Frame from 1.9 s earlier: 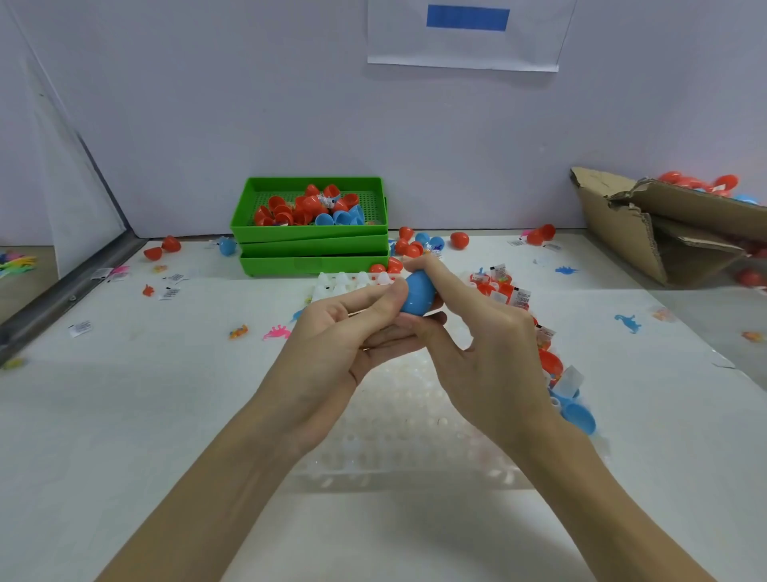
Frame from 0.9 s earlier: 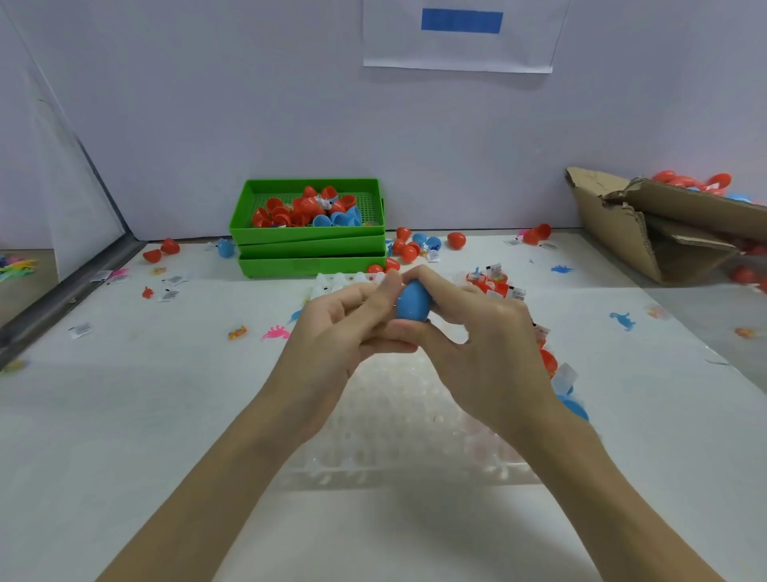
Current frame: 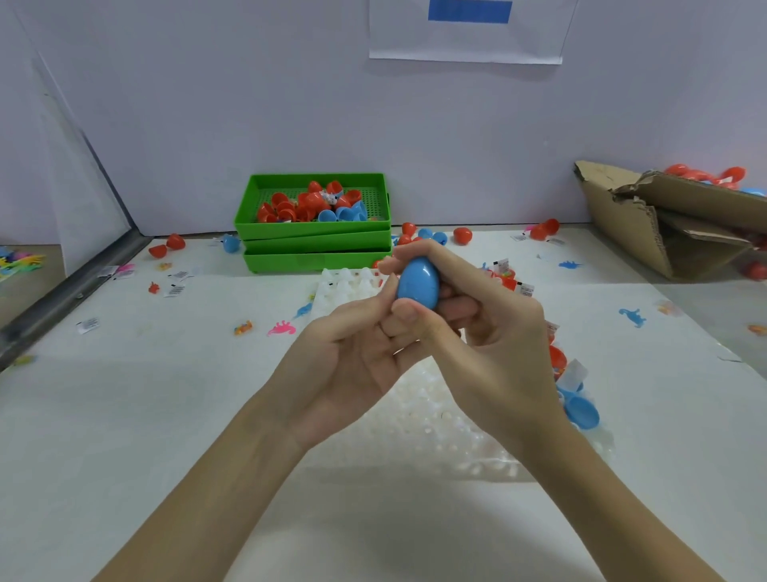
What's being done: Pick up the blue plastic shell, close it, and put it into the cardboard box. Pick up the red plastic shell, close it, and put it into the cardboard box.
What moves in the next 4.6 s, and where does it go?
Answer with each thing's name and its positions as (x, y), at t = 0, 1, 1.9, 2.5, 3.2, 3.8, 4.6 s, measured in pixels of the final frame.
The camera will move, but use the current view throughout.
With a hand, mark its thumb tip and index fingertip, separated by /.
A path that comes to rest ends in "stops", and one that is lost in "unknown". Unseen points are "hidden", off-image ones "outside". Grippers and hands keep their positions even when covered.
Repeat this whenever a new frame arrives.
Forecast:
blue plastic egg shell: (418, 284) (411, 294) (412, 273) (363, 190) stops
red plastic egg shell: hidden hidden hidden hidden (487, 279) (443, 262) (401, 283)
left hand: (396, 281)/(452, 275) (393, 273)/(435, 292) (315, 255)/(361, 283) (309, 268)/(341, 292) (327, 276)/(353, 305) (420, 330)/(404, 281) (394, 295)/(393, 269)
right hand: (405, 302)/(408, 254) (393, 318)/(414, 243) (389, 296)/(405, 238) (425, 223)/(422, 226) (488, 265)/(475, 262) (455, 236)/(451, 238) (432, 278)/(421, 278)

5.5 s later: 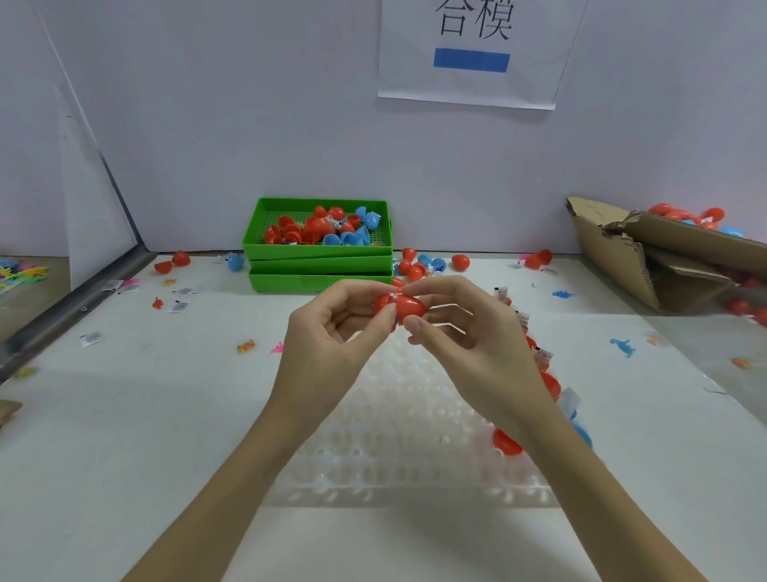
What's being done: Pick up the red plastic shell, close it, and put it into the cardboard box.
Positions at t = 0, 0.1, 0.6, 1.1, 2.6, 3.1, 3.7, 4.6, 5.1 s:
red plastic egg shell: (399, 307) (399, 310) (399, 303) (404, 300) (405, 315) (424, 331) (399, 311) (401, 297) (398, 309)
left hand: (390, 310)/(395, 290) (389, 312)/(397, 291) (393, 305)/(393, 296) (403, 316)/(390, 274) (409, 339)/(394, 294) (413, 352)/(412, 316) (407, 330)/(392, 291) (395, 303)/(398, 269) (416, 332)/(409, 277)
right hand: (407, 319)/(409, 290) (403, 322)/(406, 292) (408, 313)/(407, 288) (411, 310)/(410, 281) (385, 332)/(399, 294) (404, 333)/(398, 329) (422, 309)/(394, 292) (424, 296)/(401, 280) (403, 314)/(366, 314)

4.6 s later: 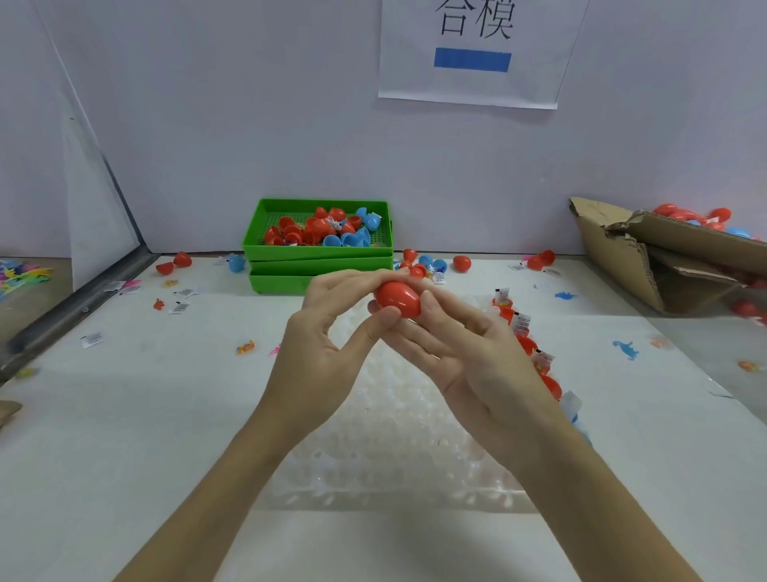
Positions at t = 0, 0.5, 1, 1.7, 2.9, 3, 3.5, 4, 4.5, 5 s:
red plastic egg shell: (398, 299) (395, 312) (403, 315) (403, 317) (391, 316) (392, 317) (404, 336) hidden hidden hidden
left hand: (392, 305)/(395, 271) (413, 335)/(406, 279) (411, 326)/(406, 287) (414, 335)/(410, 278) (383, 314)/(400, 305) (384, 317)/(400, 308) (401, 344)/(408, 311) (374, 330)/(390, 339) (386, 347)/(397, 355) (394, 356)/(403, 364)
right hand: (421, 299)/(398, 282) (400, 317)/(363, 316) (405, 314)/(367, 324) (406, 313)/(383, 301) (407, 318)/(383, 327) (408, 319)/(386, 327) (408, 328)/(392, 340) (530, 215)/(515, 228) (511, 311)/(507, 306) (488, 379)/(478, 376)

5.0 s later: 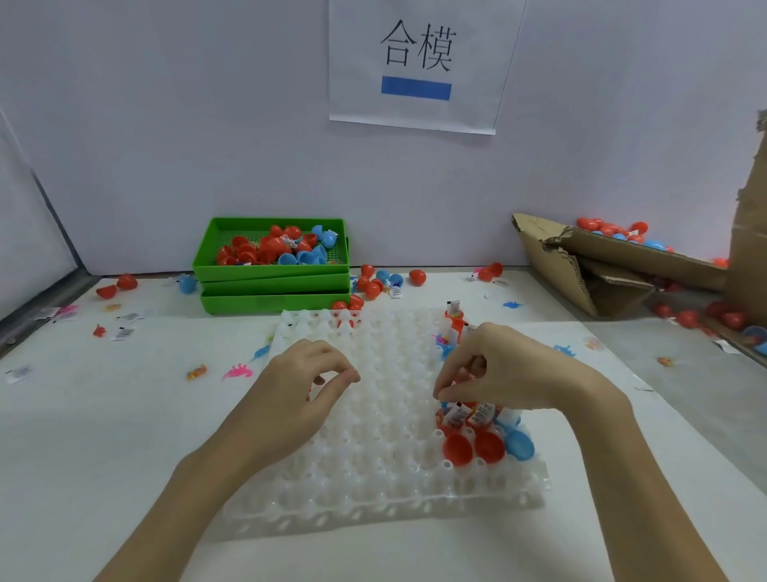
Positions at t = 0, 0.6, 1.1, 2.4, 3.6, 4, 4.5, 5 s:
red plastic egg shell: (452, 419) (450, 417) (391, 376) (350, 343) (339, 335) (338, 331) (339, 324) (350, 320)
left hand: (348, 373)/(358, 380) (352, 376)/(360, 387) (404, 389)/(380, 348) (363, 350)/(355, 316) (350, 342)/(345, 328) (342, 335)/(339, 332) (337, 322)/(336, 316) (335, 326)/(344, 296)
right hand: (439, 389)/(430, 386) (437, 411)/(437, 399) (390, 360)/(404, 363) (374, 341)/(355, 328) (365, 329)/(351, 325) (360, 331)/(347, 319) (359, 327)/(348, 311) (361, 323)/(357, 305)

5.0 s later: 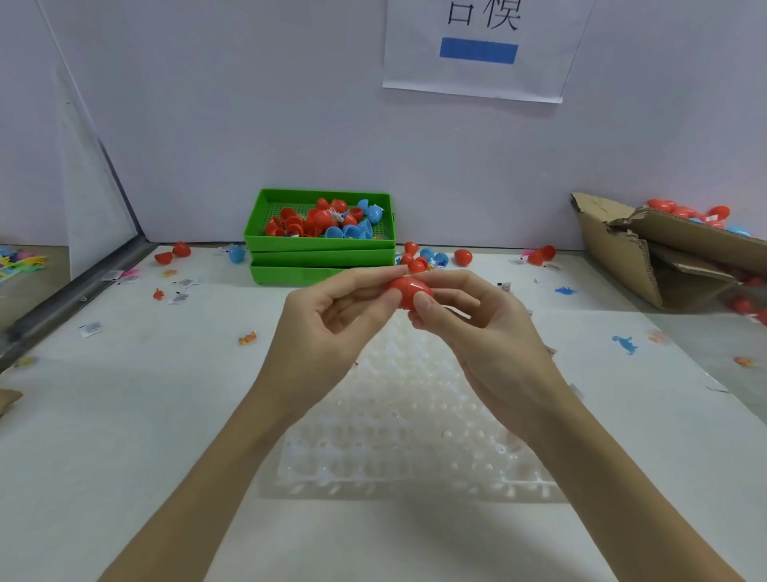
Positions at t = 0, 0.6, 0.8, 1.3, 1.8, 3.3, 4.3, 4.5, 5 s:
red plastic egg shell: (409, 293) (407, 295) (416, 308) (413, 304) (405, 311) (393, 292) (400, 290) (401, 289) (398, 297)
left hand: (394, 299)/(402, 268) (406, 315)/(399, 271) (407, 327)/(404, 284) (409, 323)/(407, 282) (422, 328)/(414, 282) (411, 321)/(403, 272) (391, 295)/(390, 268) (391, 293)/(390, 266) (414, 311)/(401, 269)
right hand: (421, 296)/(414, 279) (409, 302)/(402, 270) (392, 316)/(402, 292) (403, 313)/(394, 289) (411, 315)/(371, 289) (408, 306)/(390, 293) (404, 309)/(415, 269) (402, 308)/(416, 267) (405, 319)/(417, 285)

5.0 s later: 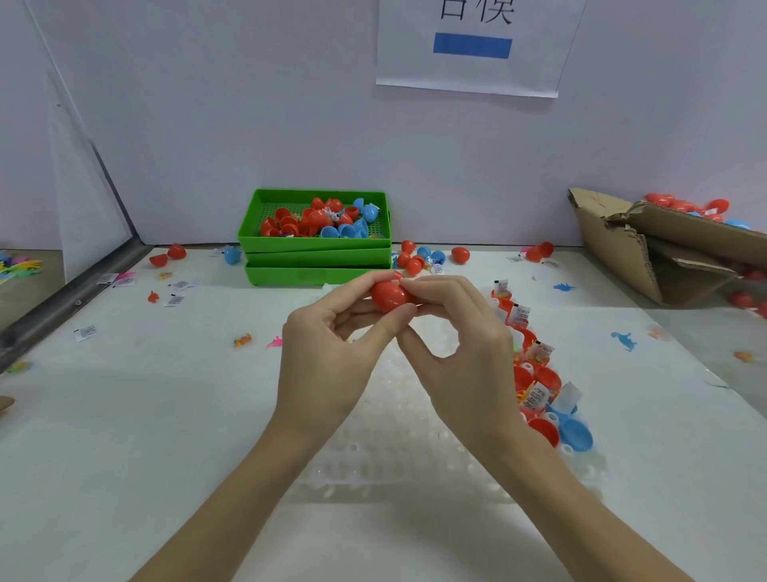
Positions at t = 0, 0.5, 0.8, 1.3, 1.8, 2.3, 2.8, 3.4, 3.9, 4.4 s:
left hand: (407, 310)/(394, 268) (399, 305)/(398, 254) (401, 306)/(411, 266) (405, 311)/(409, 271) (404, 305)/(407, 273) (403, 303)/(408, 256) (389, 300)/(400, 261) (407, 313)/(398, 267) (409, 315)/(398, 261) (384, 295)/(391, 289)
right hand: (398, 319)/(410, 284) (416, 288)/(377, 285) (419, 287)/(377, 283) (412, 296)/(371, 292) (405, 298)/(365, 289) (405, 297)/(383, 279) (411, 292)/(384, 280) (414, 290)/(370, 291) (417, 284)/(378, 285) (384, 321)/(397, 284)

